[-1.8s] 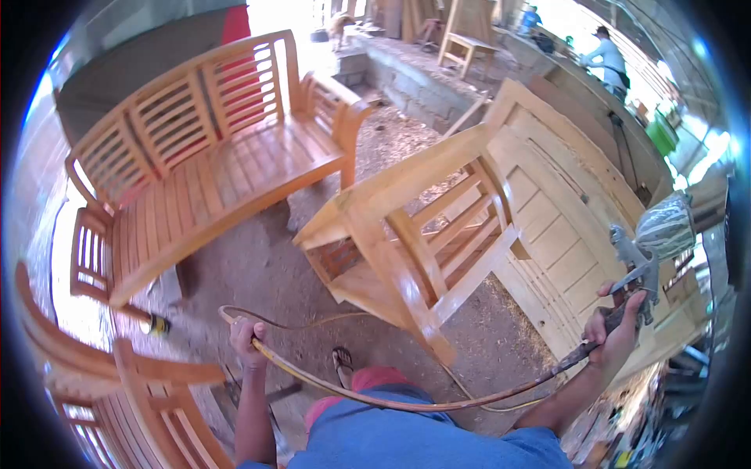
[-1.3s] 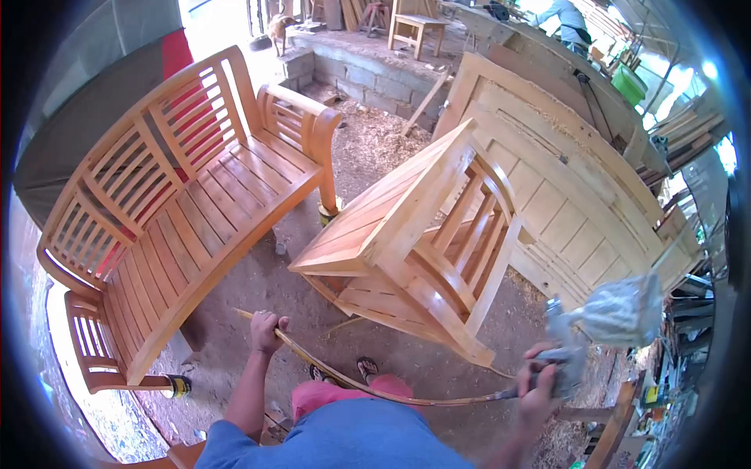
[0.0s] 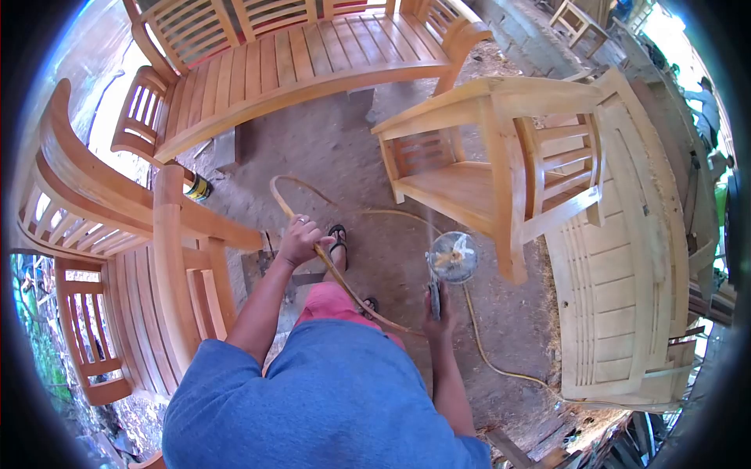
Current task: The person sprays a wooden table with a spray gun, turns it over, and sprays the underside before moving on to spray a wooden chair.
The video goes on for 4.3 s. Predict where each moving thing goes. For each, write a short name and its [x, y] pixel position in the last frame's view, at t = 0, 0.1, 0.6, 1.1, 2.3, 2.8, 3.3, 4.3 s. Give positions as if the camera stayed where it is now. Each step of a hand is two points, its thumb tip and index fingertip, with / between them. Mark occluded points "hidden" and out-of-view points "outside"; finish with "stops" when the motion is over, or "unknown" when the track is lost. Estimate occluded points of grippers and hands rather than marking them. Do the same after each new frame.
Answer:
metal spray gun with paint cup: [444, 267] [438, 256] [416, 205] [412, 198] [456, 282] [464, 201] [489, 176] [407, 217]
long yellow air hose: [346, 287] [345, 286] [340, 254] [342, 254] [358, 288] [338, 186] [365, 137] [320, 138]
left hand: [332, 241]/[314, 241] [331, 242]/[313, 241] [329, 226]/[312, 225] [323, 221]/[308, 220] [344, 226]/[333, 233] [342, 133]/[326, 139] [370, 94]/[355, 97] [360, 100]/[351, 93]
right hand: [427, 294]/[440, 281] [424, 284]/[438, 268] [409, 235]/[416, 220] [405, 227]/[413, 211] [436, 315]/[452, 297] [434, 232]/[448, 210] [461, 185]/[474, 179] [377, 194]/[384, 206]

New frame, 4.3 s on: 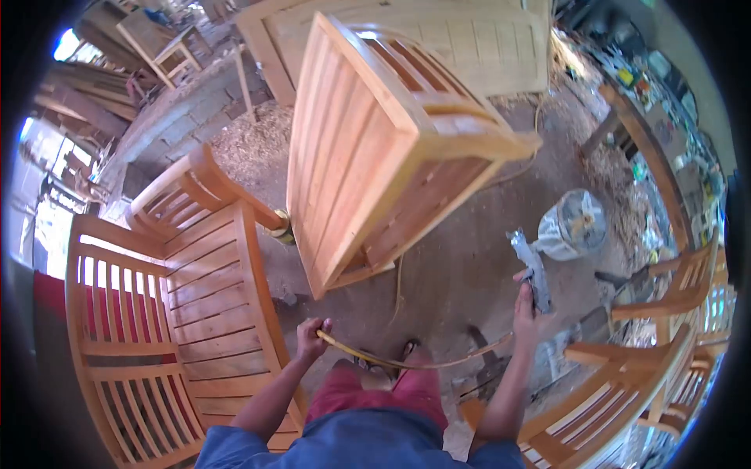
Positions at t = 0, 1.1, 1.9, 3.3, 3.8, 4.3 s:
metal spray gun with paint cup: [544, 251] [429, 287] [404, 301] [399, 308] [393, 306] [460, 346]
long yellow air hose: [393, 363] [369, 350] [357, 355] [351, 357] [352, 357] [370, 351]
left hand: [331, 320]/[319, 332] [330, 309]/[319, 313] [310, 333]/[307, 329] [319, 329]/[312, 328] [317, 332]/[313, 332] [319, 329]/[318, 327]
right hand: [525, 285]/[525, 276] [424, 304]/[425, 299] [399, 326]/[409, 315] [394, 332]/[403, 323] [391, 328]/[397, 316] [444, 355]/[445, 356]

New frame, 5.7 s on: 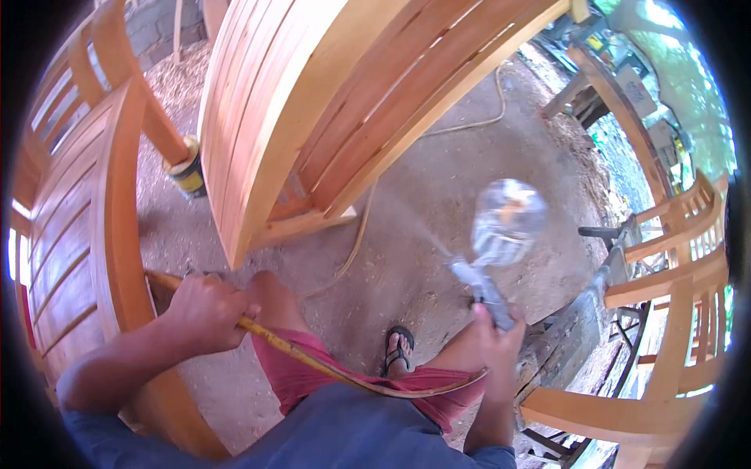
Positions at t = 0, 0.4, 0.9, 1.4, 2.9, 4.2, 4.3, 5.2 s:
metal spray gun with paint cup: [487, 258] [653, 286] [645, 252] [643, 233] [462, 246] [376, 189] [371, 186] [354, 197]
long yellow air hose: [350, 379] [370, 334] [373, 308] [365, 283] [343, 367] [306, 342] [303, 339] [296, 345]
left hand: [250, 315]/[233, 314] [245, 295]/[226, 300] [234, 284]/[219, 289] [210, 300]/[200, 291] [244, 301]/[217, 299] [218, 279]/[199, 284] [216, 278]/[199, 285] [210, 290]/[204, 289]
right hand: [489, 307]/[493, 306] [627, 313]/[608, 309] [621, 268]/[605, 265] [617, 266]/[587, 248] [452, 267]/[450, 282] [376, 218]/[373, 207] [370, 216]/[366, 205] [357, 229]/[354, 221]

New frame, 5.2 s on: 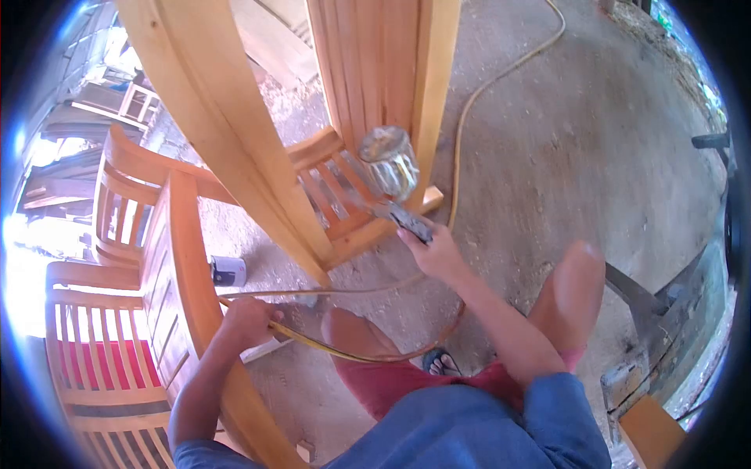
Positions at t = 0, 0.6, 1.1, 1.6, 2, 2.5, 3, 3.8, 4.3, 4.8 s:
metal spray gun with paint cup: [393, 197] [510, 3] outside outside outside [606, 77] [587, 7] hidden hidden [200, 421]
long yellow air hose: [366, 359] [370, 280] [387, 294] [391, 290] [375, 258] [402, 293] [408, 309] outside outside outside
left hand: [275, 323]/[272, 322] [268, 316]/[266, 311] [268, 311]/[265, 310] [270, 316]/[264, 314] [274, 322]/[268, 319] [288, 338]/[276, 331] [275, 325]/[275, 321] outside outside outside/[318, 462]
right hand: [404, 232]/[404, 221] [489, 56]/[475, 49] [467, 3]/[461, 23] [499, 7]/[482, 31] [574, 42]/[524, 70] [586, 122]/[551, 122] [598, 39]/[557, 58] unknown

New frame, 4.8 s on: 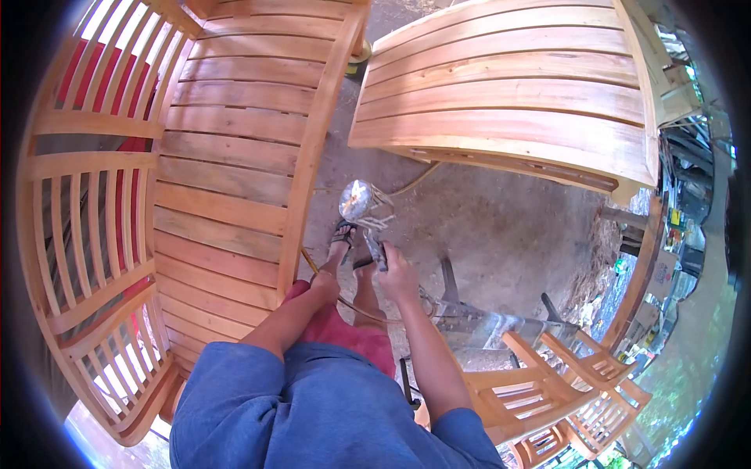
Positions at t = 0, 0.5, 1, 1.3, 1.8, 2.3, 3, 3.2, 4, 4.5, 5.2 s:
metal spray gun with paint cup: [366, 218] [515, 324] [588, 425] [512, 281] [392, 188] [460, 161] [614, 196] [515, 142] [672, 346] [658, 370] [674, 272]
long yellow air hose: [370, 317] [387, 327] [417, 336] [395, 326] [379, 318] [390, 307] [420, 309] [411, 309] [451, 289] [500, 290] [558, 254]
left hand: [340, 279]/[345, 251] [349, 297]/[346, 294] [371, 311]/[372, 305] [349, 302]/[350, 298] [336, 298]/[336, 294] [340, 293]/[340, 289] [359, 297]/[355, 291] [352, 300]/[349, 295] [382, 258]/[372, 246] [415, 205]/[407, 195] [501, 225]/[493, 222]
right hand: [385, 264]/[387, 243] [472, 348]/[491, 338] [549, 417]/[556, 408] [476, 320]/[496, 306] [396, 246]/[406, 225] [445, 215]/[459, 203] [563, 238]/[574, 234] [484, 196]/[498, 190] [657, 356]/[651, 344] [652, 369]/[649, 363] [668, 275]/[663, 271]

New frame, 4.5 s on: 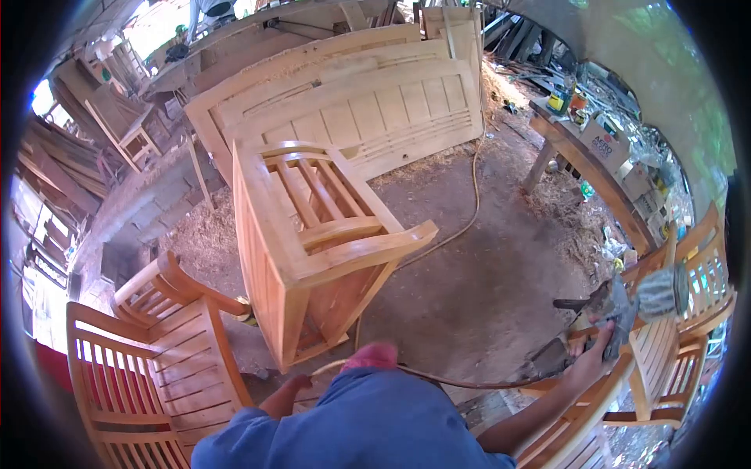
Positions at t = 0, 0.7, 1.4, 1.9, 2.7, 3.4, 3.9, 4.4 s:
metal spray gun with paint cup: [631, 303] [564, 168] [523, 101] [469, 95] [370, 67] [270, 82] [194, 131] [156, 178]
long yellow air hose: [452, 382] [484, 300] [487, 228] [463, 199] [413, 163] [339, 160] [299, 190] [283, 195]
left hand: [315, 391]/[309, 388] [390, 351]/[385, 352] [471, 290]/[466, 302] [467, 249]/[463, 257] [454, 190]/[459, 196] [399, 169]/[406, 175] [378, 169]/[385, 170] [306, 135]/[312, 132]
right hand: [614, 321]/[604, 319] [557, 185]/[553, 190] [533, 113]/[524, 121] [484, 106]/[475, 100] [384, 71]/[378, 73] [284, 82]/[278, 85] [207, 124]/[206, 131] [167, 169]/[170, 174]

